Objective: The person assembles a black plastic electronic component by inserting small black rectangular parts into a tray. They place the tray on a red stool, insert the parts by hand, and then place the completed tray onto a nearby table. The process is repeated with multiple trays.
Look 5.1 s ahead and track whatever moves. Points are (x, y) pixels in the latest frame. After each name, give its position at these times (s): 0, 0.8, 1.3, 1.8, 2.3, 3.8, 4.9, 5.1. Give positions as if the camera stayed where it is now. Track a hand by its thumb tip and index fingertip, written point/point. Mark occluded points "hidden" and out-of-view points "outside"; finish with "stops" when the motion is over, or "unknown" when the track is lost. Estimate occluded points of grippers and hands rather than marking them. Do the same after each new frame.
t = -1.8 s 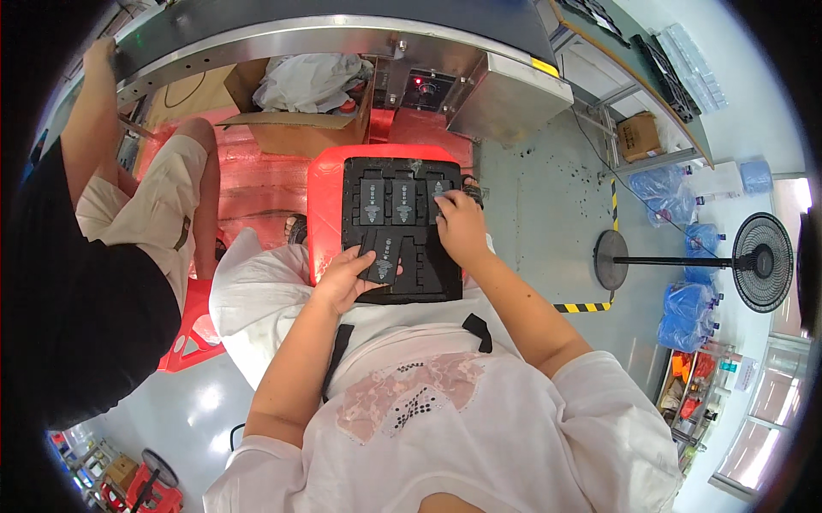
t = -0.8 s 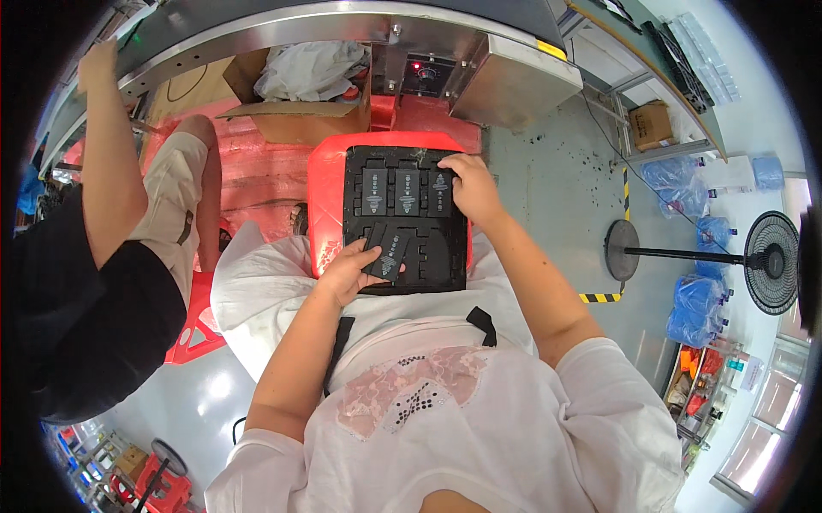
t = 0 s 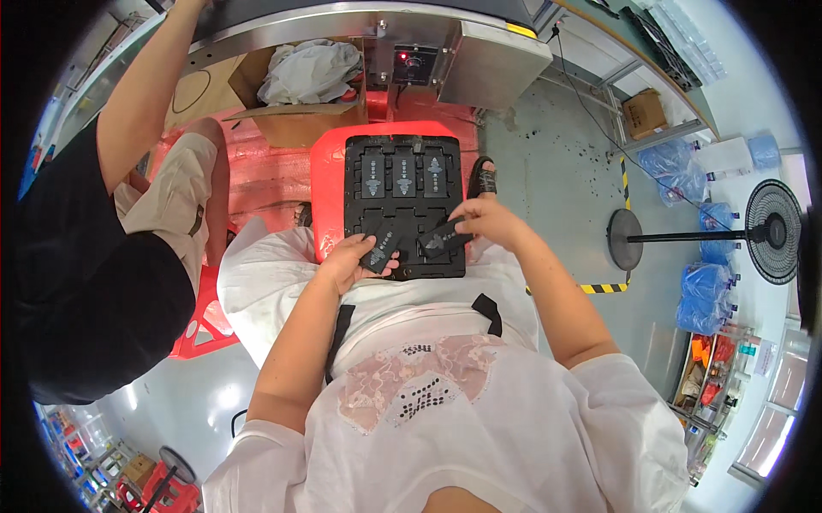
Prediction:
black plastic tray: (405, 206) (405, 206) (405, 206) (405, 206) (405, 206) (447, 215) (381, 236) (378, 234)
black rectangular battery: (444, 239) (438, 239) (434, 239) hidden hidden (475, 225) stops
black rectangular battery: (381, 250) (381, 248) (387, 259) (416, 243) (412, 244) (435, 230) stops
black rectangular battery: (374, 246) (372, 243) (374, 249) (366, 248) (366, 246) (400, 235) stops
left hand: (373, 235)/(387, 240) (377, 235)/(389, 238) (386, 244)/(394, 247) (370, 231)/(376, 238) (369, 237)/(359, 234) (391, 217)/(405, 222) (340, 263)/(347, 264) (339, 266)/(344, 263)
right hand: (456, 228)/(450, 220) (447, 252)/(454, 256) (425, 261)/(427, 231) (428, 231)/(433, 224) (430, 227)/(419, 219) (494, 242)/(488, 228) outside (597, 18)/(616, 31)

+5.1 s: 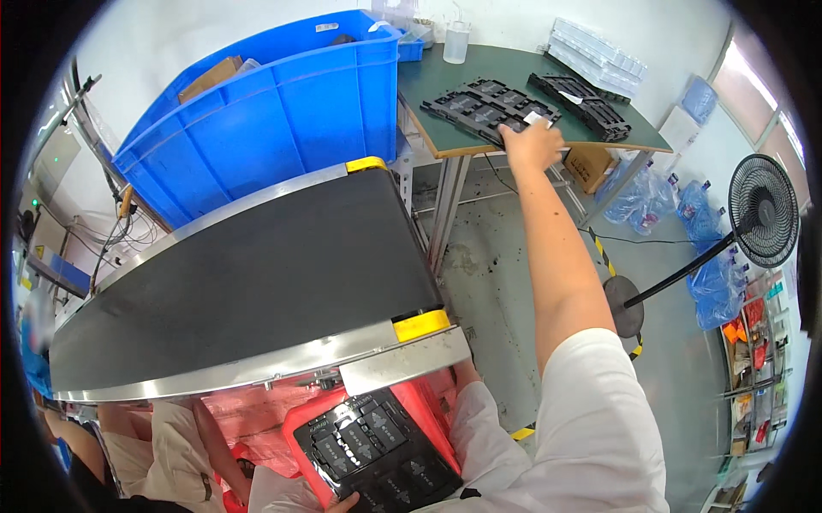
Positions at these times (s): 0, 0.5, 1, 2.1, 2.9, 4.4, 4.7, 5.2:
black plastic tray: (378, 459) (372, 452) (380, 452) (380, 462) (520, 476) (587, 104) (592, 102) hidden
black tray with white label: (491, 110) (535, 178) (532, 449) (377, 457) (520, 460) (586, 99) (580, 94) (580, 94)
left hand: (353, 497)/(358, 488) (347, 487)/(350, 481) (348, 470)/(357, 460) (357, 483)/(352, 464) (470, 486)/(477, 450) (431, 450)/(429, 425) (451, 440)/(446, 421) (397, 415)/(401, 406)
right hand: (511, 125)/(538, 129) (567, 211)/(566, 200) (583, 462)/(577, 437) (434, 456)/(453, 435) (574, 479)/(568, 453) (593, 111)/(613, 120) (520, 362)/(523, 352) (376, 464)/(374, 438)

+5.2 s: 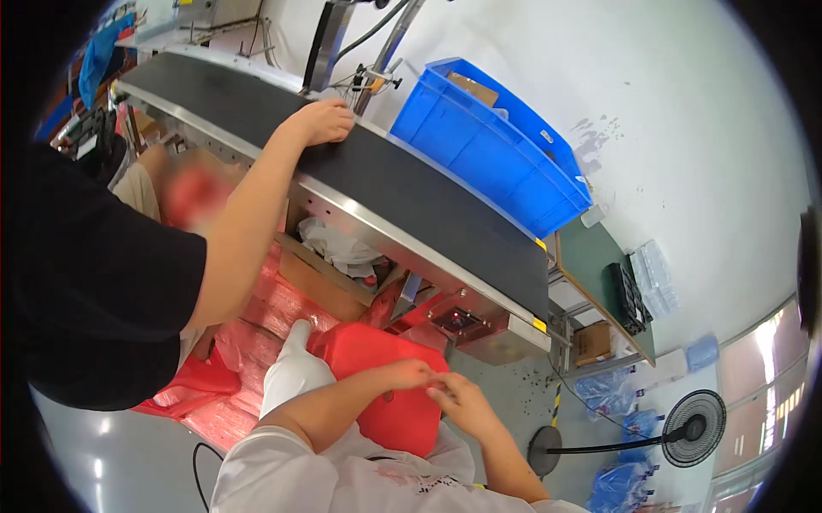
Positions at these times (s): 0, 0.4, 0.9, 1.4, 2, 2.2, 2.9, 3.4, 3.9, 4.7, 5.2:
left hand: (433, 382)/(429, 380) (408, 350)/(400, 350) (408, 372)/(394, 375) (408, 383)/(409, 376) (404, 399)/(410, 380) (401, 403)/(413, 381) (413, 385)/(412, 373) (413, 389)/(411, 376) (413, 391)/(411, 374) (411, 390)/(412, 376) (414, 393)/(409, 381)
right hand: (431, 395)/(433, 380) (371, 412)/(396, 378) (365, 407)/(397, 377) (367, 404)/(390, 376) (367, 411)/(385, 377) (369, 412)/(386, 379) (371, 405)/(376, 384) (368, 411)/(373, 388) (370, 405)/(375, 384) (370, 408)/(377, 390) (369, 408)/(374, 392)

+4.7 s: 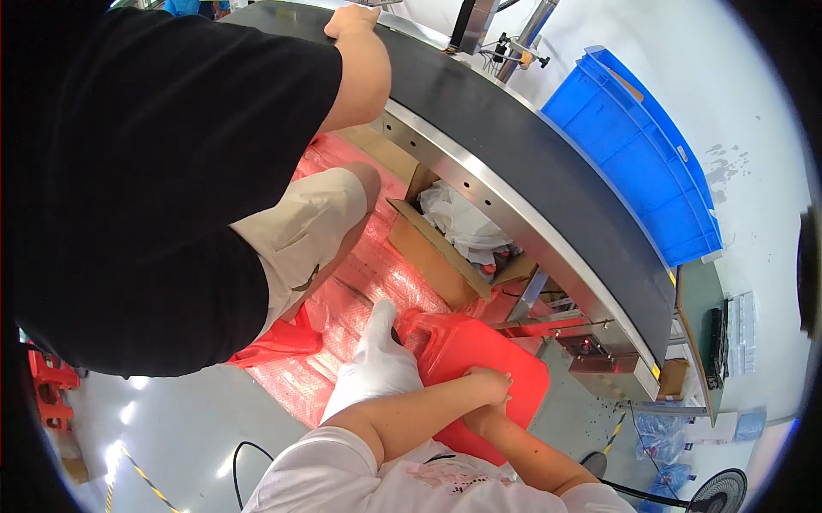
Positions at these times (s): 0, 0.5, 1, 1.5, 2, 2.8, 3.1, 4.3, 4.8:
black rectangular battery: hidden (398, 51) (398, 51) (398, 51) (398, 51) (398, 51) (603, 201) (586, 195) (538, 199)
left hand: (508, 397)/(510, 381) (507, 399)/(504, 383) (509, 389)/(500, 380) (511, 374)/(500, 371) (502, 368)/(503, 364) (512, 358)/(500, 349) (504, 357)/(499, 353) (551, 351)/(547, 360) (490, 242)/(540, 259)
right hand: (458, 402)/(469, 384) (456, 402)/(465, 386) (462, 400)/(470, 384) (462, 404)/(491, 379) (459, 405)/(499, 376) (601, 171)/(608, 194) (602, 189)/(619, 214) (601, 213)/(619, 223) (566, 225)/(586, 227)

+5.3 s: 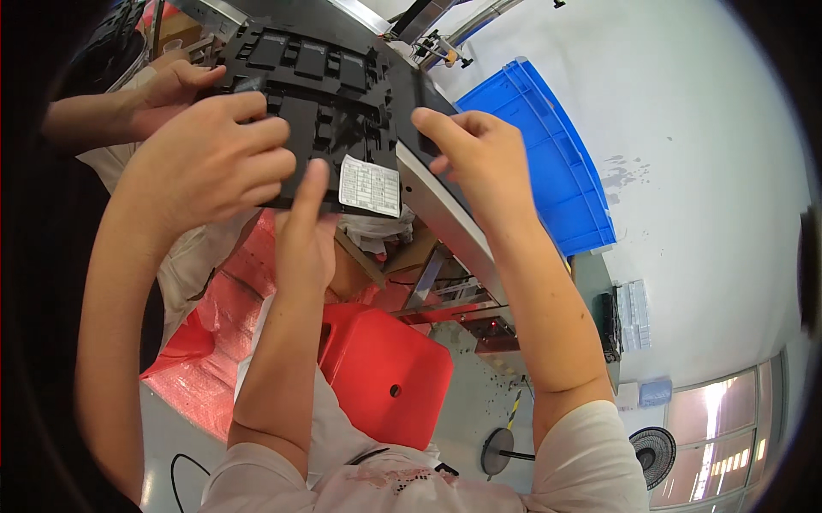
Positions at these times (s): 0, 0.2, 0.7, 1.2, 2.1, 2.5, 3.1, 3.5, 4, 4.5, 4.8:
black tray with white label: (308, 118) (325, 127) (353, 148) (347, 156) (414, 244) (534, 370) (605, 357) (589, 288) (586, 282) stops
black rectangular battery: (421, 105) (396, 115) (424, 158) (371, 164) (418, 267) (418, 267) (418, 267) hidden hidden hidden hidden
left hand: (311, 168)/(319, 149) (372, 194)/(377, 176) (411, 218)/(423, 198) (401, 233)/(403, 210) (447, 349)/(463, 317) (512, 458)/(516, 436) (385, 367)/(380, 339) (369, 377)/(367, 346) (374, 378)/(372, 346) unknown
right hand: (420, 118)/(436, 139) (394, 134)/(418, 151) (421, 160)/(448, 181) (358, 174)/(410, 184) (491, 276)/(507, 243) (552, 439)/(552, 406) (606, 389)/(607, 382) (591, 300)/(593, 303) (580, 292)/(569, 308) (568, 289)/(577, 287) (573, 286)/(576, 290)

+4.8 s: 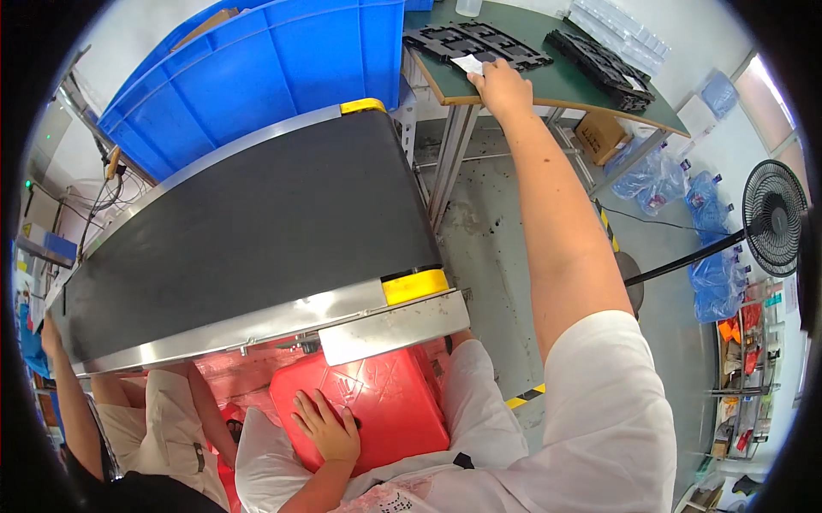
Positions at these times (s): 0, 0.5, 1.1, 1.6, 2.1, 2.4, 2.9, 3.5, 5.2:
black rectangular battery: hidden (77, 299) (77, 299) (77, 299) (77, 299) (77, 299) (77, 299) (285, 130) (244, 139)
left hand: (344, 411)/(314, 392) (347, 414)/(315, 393) (354, 394)/(320, 377) (370, 393)/(340, 373) (353, 386)/(349, 366) (359, 385)/(342, 370) (365, 391)/(347, 374) (380, 394)/(361, 373) (380, 391)/(360, 366)
right hand: (469, 76)/(485, 73) (452, 60)/(474, 48) (474, 414)/(486, 396) outside unknown

